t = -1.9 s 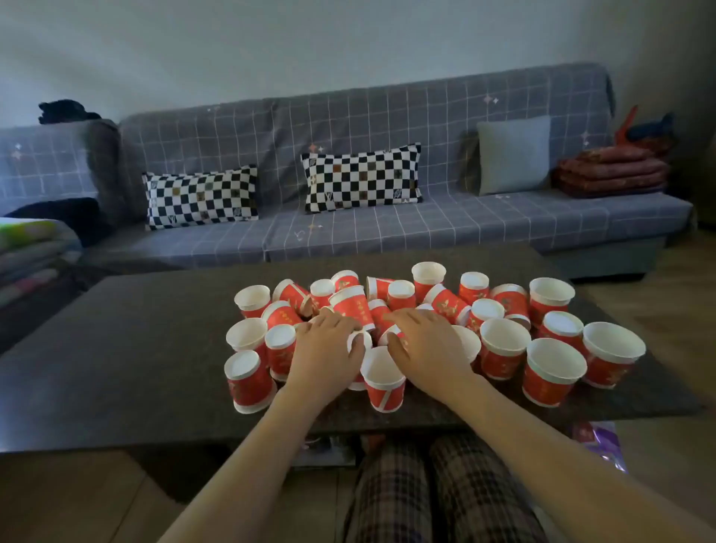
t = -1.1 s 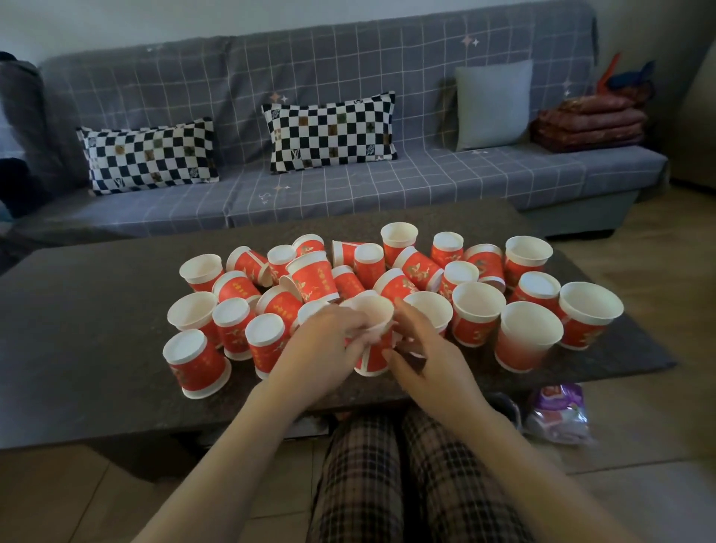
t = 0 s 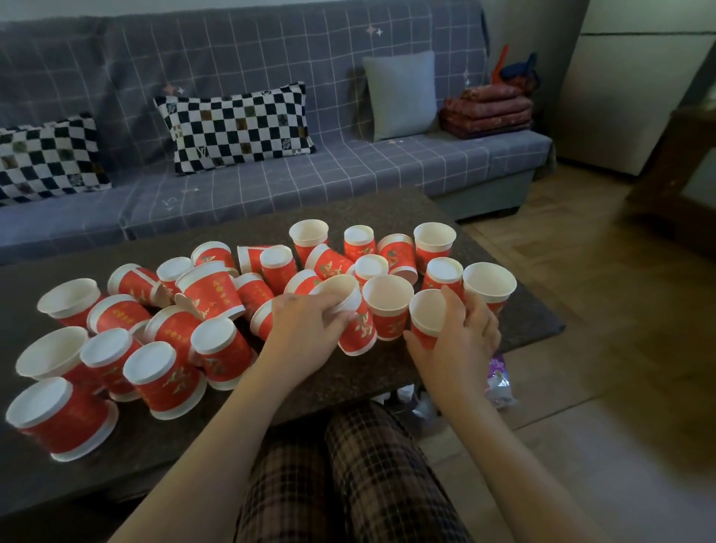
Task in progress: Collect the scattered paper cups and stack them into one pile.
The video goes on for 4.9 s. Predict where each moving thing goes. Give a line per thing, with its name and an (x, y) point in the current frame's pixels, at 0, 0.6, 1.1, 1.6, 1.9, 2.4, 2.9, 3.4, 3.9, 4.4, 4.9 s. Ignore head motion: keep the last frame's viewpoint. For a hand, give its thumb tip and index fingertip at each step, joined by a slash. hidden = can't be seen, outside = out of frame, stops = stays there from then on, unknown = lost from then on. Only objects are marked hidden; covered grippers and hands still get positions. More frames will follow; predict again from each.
red paper cup: (432, 317) (416, 344) (407, 343) (431, 337) (383, 329) (351, 355) (358, 335) (502, 236) (490, 229) (483, 241) (481, 247)
red paper cup: (264, 320) (264, 320) (264, 320) (264, 320) (264, 320) (304, 357) hidden hidden hidden hidden hidden
left hand: (351, 303)/(344, 290) (326, 277)/(327, 301) (397, 308)/(413, 322) (388, 292)/(386, 292) (359, 296)/(370, 318) (304, 312)/(303, 303) (355, 297)/(360, 286) (484, 193)/(499, 180) (491, 206)/(491, 201) (485, 224)/(486, 218) (499, 293)/(511, 291)
right hand: (410, 331)/(445, 290) (398, 364)/(427, 311) (377, 363)/(405, 299) (414, 351)/(441, 295) (361, 348)/(386, 285) (339, 373)/(352, 308) (333, 359)/(362, 296) (477, 240)/(529, 183) (478, 237)/(502, 203) (484, 263)/(497, 224) (504, 324)/(496, 287)

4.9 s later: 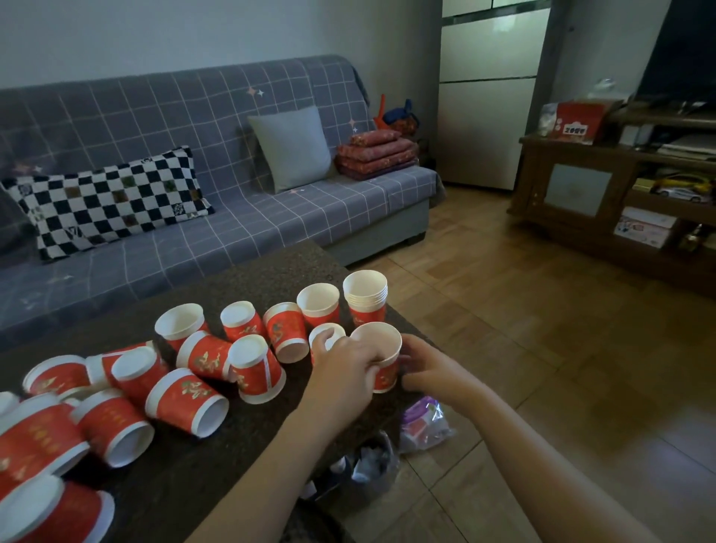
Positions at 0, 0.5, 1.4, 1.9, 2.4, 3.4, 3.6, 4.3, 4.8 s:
red paper cup: (378, 355) (390, 361) (338, 383) (329, 388) (361, 385) (278, 402) (253, 411) (233, 443) (150, 478)
red paper cup: (327, 339) (337, 356) (287, 352) hidden hidden hidden hidden hidden hidden
red paper cup: (256, 368) (256, 368) (256, 368) (256, 368) (294, 371) hidden hidden hidden hidden
red paper cup: (187, 402) (187, 402) (187, 402) (187, 402) (187, 402) (187, 402) (197, 401) (187, 427) hidden
left hand: (377, 357)/(390, 351) (349, 342)/(337, 310) (316, 357)/(300, 341) (307, 364)/(315, 344) (309, 387)/(292, 322) (233, 367)/(251, 350) (171, 384)/(168, 365) (158, 410)/(179, 380) (76, 483)/(92, 422)
right hand: (393, 386)/(383, 343) (382, 386)/(399, 327) (320, 411)/(336, 341) (305, 415)/(323, 345) (352, 413)/(364, 345) (260, 431)/(278, 356) (239, 440)/(260, 365) (211, 482)/(229, 391) (115, 537)/(141, 422)

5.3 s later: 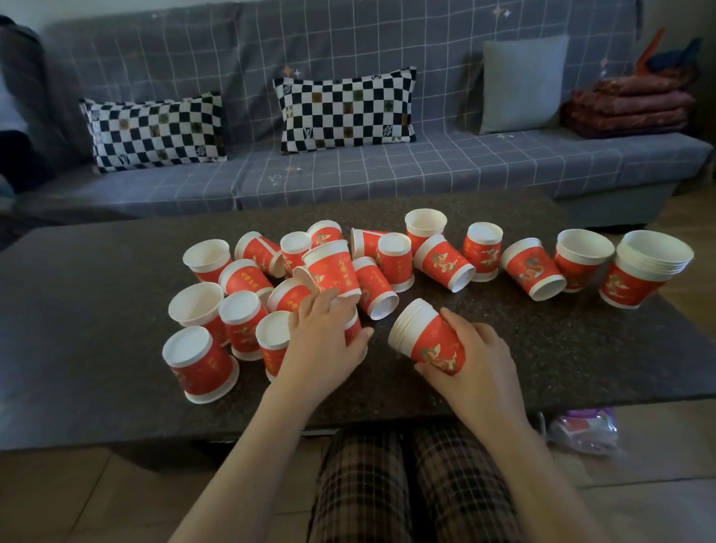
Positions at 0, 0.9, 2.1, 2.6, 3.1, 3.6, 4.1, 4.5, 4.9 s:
red paper cup: (428, 337) (461, 356) (489, 338) (589, 282) (693, 180) (681, 216) hidden hidden hidden
red paper cup: (345, 325) (401, 331) hidden hidden hidden hidden hidden hidden hidden
red paper cup: (332, 269) (332, 269) (443, 312) hidden hidden hidden hidden hidden hidden
red paper cup: (581, 259) (581, 259) (581, 259) (581, 259) (581, 259) (581, 259) (594, 243) (610, 204) (523, 209)
left hand: (366, 323)/(357, 291) (400, 326)/(394, 299) (434, 294)/(437, 310) (563, 256)/(558, 237) (696, 177)/(675, 144) (685, 216)/(665, 206) (594, 254)/(596, 236) (598, 220)/(602, 216) (509, 210)/(504, 199)
right hand: (415, 361)/(449, 299) (452, 379)/(464, 309) (472, 359)/(498, 293) (565, 307)/(610, 262) (656, 207)/(709, 172) (662, 236)/(701, 213) (655, 271)/outside (610, 305)/(634, 288) (508, 279)/(552, 247)

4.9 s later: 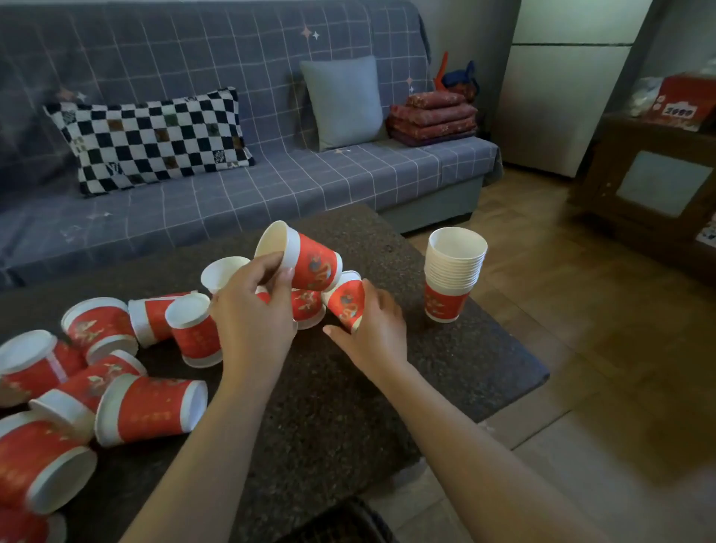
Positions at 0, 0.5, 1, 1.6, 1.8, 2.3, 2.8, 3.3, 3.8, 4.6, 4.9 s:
red paper cup: (300, 259) (322, 300) hidden hidden hidden hidden hidden hidden hidden hidden hidden
red paper cup: (347, 300) (354, 328) (367, 333) (414, 343) (400, 338) (348, 341) (352, 346) (352, 350) (345, 337) (388, 311) (451, 195)
red paper cup: (296, 291) (296, 291) (296, 273) (351, 310) (351, 306) hidden hidden hidden hidden hidden hidden
red paper cup: (305, 307) (305, 307) (305, 307) (305, 307) (305, 307) (296, 308) (288, 309) (305, 315) hidden hidden hidden
left hand: (284, 263)/(281, 248) (321, 287)/(331, 271) (313, 281)/(304, 257) (362, 306)/(360, 274) (343, 278)/(335, 266) (290, 301)/(287, 285) (277, 291)/(273, 274) (302, 282)/(303, 282) (256, 284)/(247, 261) (385, 274)/(399, 255) (441, 198)/(436, 147)
right hand: (328, 324)/(366, 277) (342, 363)/(367, 295) (362, 358)/(389, 300) (407, 370)/(436, 310) (397, 364)/(419, 302) (341, 371)/(371, 306) (345, 377)/(377, 313) (353, 376)/(374, 310) (344, 368)/(372, 305) (345, 341)/(390, 287) (418, 232)/(464, 187)

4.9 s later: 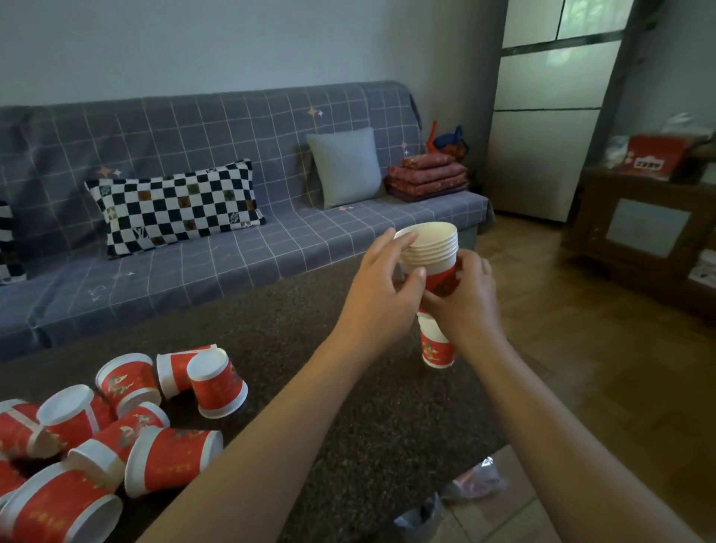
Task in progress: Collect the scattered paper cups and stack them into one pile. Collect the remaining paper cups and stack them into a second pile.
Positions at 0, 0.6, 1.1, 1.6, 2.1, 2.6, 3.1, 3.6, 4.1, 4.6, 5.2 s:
red paper cup: (437, 339) (449, 315) (440, 312) (449, 310) (432, 314) stops
red paper cup: (172, 459) (172, 459) (172, 459) (172, 459) (172, 459) (172, 459) (172, 459) (172, 459) (184, 450) (189, 485) (234, 538)
red paper cup: outside outside outside outside outside outside outside outside outside outside (137, 539)
left hand: (423, 263)/(417, 224) (443, 304)/(443, 274) (435, 311)/(432, 264) (437, 338)/(428, 320) (420, 334)/(421, 329) (422, 335)/(417, 334) (407, 337)/(399, 336) (251, 424)/(260, 400) (149, 491)/(135, 452) (93, 540)/(67, 493) outside/(65, 522)
right hand: (409, 288)/(446, 250) (432, 317)/(455, 287) (430, 347)/(454, 319) (443, 303)/(468, 263) (407, 300)/(440, 262) (417, 299)/(442, 271) (432, 312)/(464, 285) (299, 428)/(324, 379) (179, 482)/(206, 416) outside/(195, 461) outside/(232, 503)

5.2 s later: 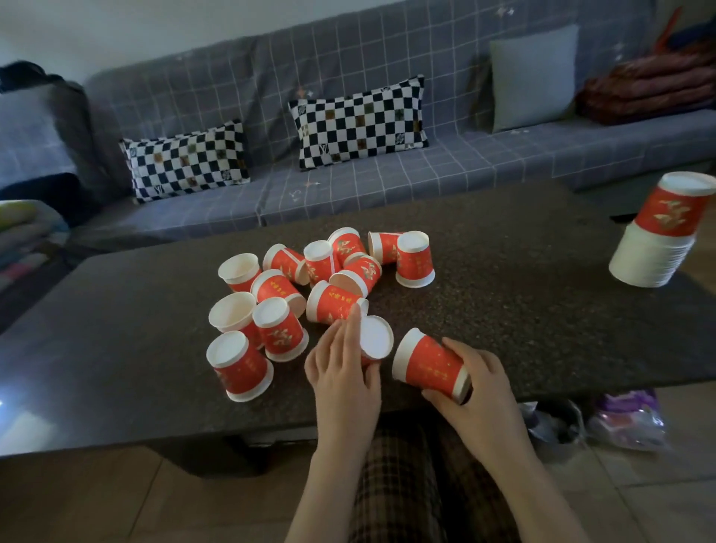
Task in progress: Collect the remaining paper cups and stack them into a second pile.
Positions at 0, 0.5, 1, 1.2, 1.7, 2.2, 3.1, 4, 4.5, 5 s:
red paper cup: (432, 365) (431, 363) (413, 337) (409, 335) (383, 343) (338, 362) (366, 357) (437, 344) (417, 343) (483, 313)
red paper cup: (370, 340) (385, 327) hidden hidden hidden hidden hidden hidden hidden hidden
red paper cup: (337, 305) (337, 305) (343, 300) (343, 305) (356, 316) hidden hidden hidden hidden hidden
red paper cup: (239, 365) (239, 365) (239, 365) (239, 365) (239, 365) (240, 352) (327, 347) hidden hidden hidden
red paper cup: (280, 328) (280, 328) (280, 328) (280, 328) (280, 328) (280, 328) (280, 328) (350, 318) (363, 320) hidden
left hand: (379, 364)/(356, 301) (379, 325)/(368, 297) (341, 297)/(337, 280) (328, 292)/(320, 273) (344, 305)/(359, 288) (259, 346)/(220, 327) (317, 332)/(336, 316) (368, 341)/(369, 287) (344, 300)/(354, 296) (484, 294)/(488, 289)
right hand: (424, 391)/(445, 334) (423, 387)/(445, 327) (409, 355)/(430, 303) (404, 351)/(425, 300) (376, 363)/(388, 306) (329, 385)/(344, 324) (357, 385)/(364, 323) (431, 371)/(453, 316) (413, 366)/(429, 309) (456, 338)/(492, 297)

